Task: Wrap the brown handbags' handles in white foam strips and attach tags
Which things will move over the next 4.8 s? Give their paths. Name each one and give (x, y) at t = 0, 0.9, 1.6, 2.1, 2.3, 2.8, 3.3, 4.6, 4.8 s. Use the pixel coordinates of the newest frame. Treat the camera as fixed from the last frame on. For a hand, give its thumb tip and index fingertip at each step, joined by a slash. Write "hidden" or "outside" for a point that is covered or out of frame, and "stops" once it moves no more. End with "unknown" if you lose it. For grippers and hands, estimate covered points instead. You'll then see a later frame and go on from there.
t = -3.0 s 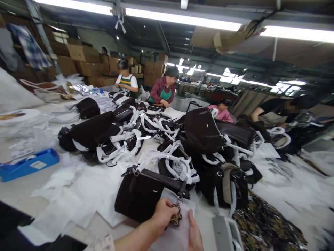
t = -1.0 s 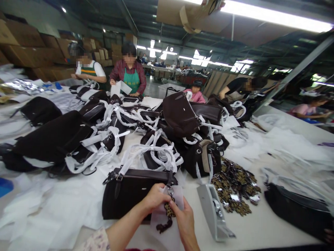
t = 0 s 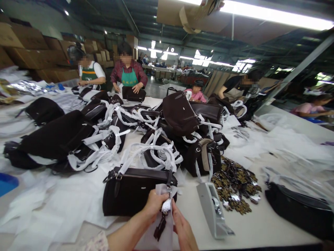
white foam wrapping sheet: (165, 220) (166, 218) (169, 220) (164, 221) (165, 219) (161, 226) (162, 221) (167, 203) (164, 209)
leopard-print bag charm: (165, 212) (165, 215) (164, 211) (159, 219) (160, 215) (156, 229) (163, 217) hidden hidden
left hand: (170, 195)/(169, 195) (169, 199)/(170, 203) (170, 192)/(168, 195) (164, 193)/(164, 197) (164, 190)/(163, 196) (167, 200)/(167, 203) (169, 197)/(168, 198) (171, 188)/(169, 194) (169, 189)/(167, 194)
right hand: (177, 209)/(171, 200) (169, 200)/(166, 198) (169, 197)/(164, 193) (167, 195)/(168, 196) (169, 195)/(165, 194) (168, 193)/(167, 199) (166, 197)/(165, 198) unknown

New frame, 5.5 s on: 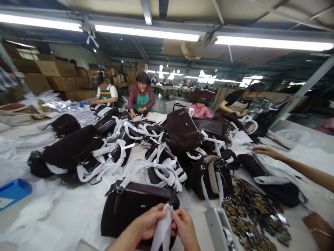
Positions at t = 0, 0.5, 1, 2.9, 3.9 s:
white foam wrapping sheet: (163, 229) (162, 215) (163, 222) (163, 232) (164, 238)
left hand: (170, 212)/(169, 212) (172, 211)/(171, 211) (174, 212)/(173, 214) (174, 211)/(172, 216) (173, 205)/(175, 224)
right hand: (171, 209)/(174, 219) (171, 204)/(173, 213) (172, 200)/(178, 204) (197, 244)/outside (174, 212)/(178, 220)

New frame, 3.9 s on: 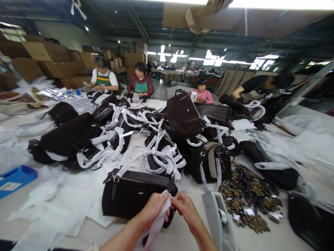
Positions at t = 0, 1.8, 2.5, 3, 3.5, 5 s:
white foam wrapping sheet: (160, 219) (163, 225) (159, 225) (158, 230) (161, 221) (156, 223)
left hand: (169, 190)/(171, 207) (169, 202)/(166, 209) (168, 194)/(169, 206) (170, 189)/(172, 203) (163, 191)/(171, 200) (167, 213)/(167, 212)
right hand: (170, 197)/(175, 203) (166, 201)/(157, 207) (163, 221)/(158, 217) (157, 218)/(156, 215) (161, 210)/(161, 204) (161, 201)/(160, 207)

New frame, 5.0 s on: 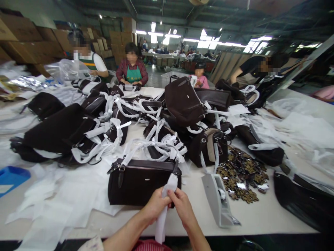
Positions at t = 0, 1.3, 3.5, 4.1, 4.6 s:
white foam wrapping sheet: (164, 209) (163, 208) (168, 206) (170, 214) (169, 214)
left hand: (174, 199)/(174, 198) (170, 197)/(171, 208) (178, 204)/(173, 205) (178, 212)/(182, 211) (179, 213)/(181, 210)
right hand: (168, 189)/(166, 194) (166, 197)/(165, 189) (208, 232)/(216, 246) (175, 203)/(180, 211) (181, 210)/(182, 206)

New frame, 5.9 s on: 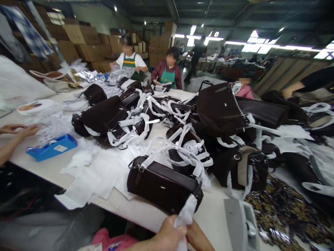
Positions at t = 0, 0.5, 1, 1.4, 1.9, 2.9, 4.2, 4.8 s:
white foam wrapping sheet: (185, 220) (182, 232) (185, 213) (186, 211) (183, 209) (194, 206) hidden (184, 196)
dark brown handbag with charm: (162, 187) (162, 187) (161, 182) (162, 179) (162, 176) (167, 173) (159, 178) (159, 174)
left hand: (189, 229)/(186, 223) (192, 222)/(187, 216) (194, 215)/(192, 213) (192, 210)/(193, 206) (195, 207)/(194, 204) (204, 199)/(202, 202) unknown
right hand: (174, 220)/(176, 226) (175, 208)/(174, 211) (191, 183)/(190, 187) (185, 189)/(174, 183) (186, 185)/(181, 187) (197, 217)/(191, 214) (191, 188)/(194, 180) (195, 190)/(198, 176)

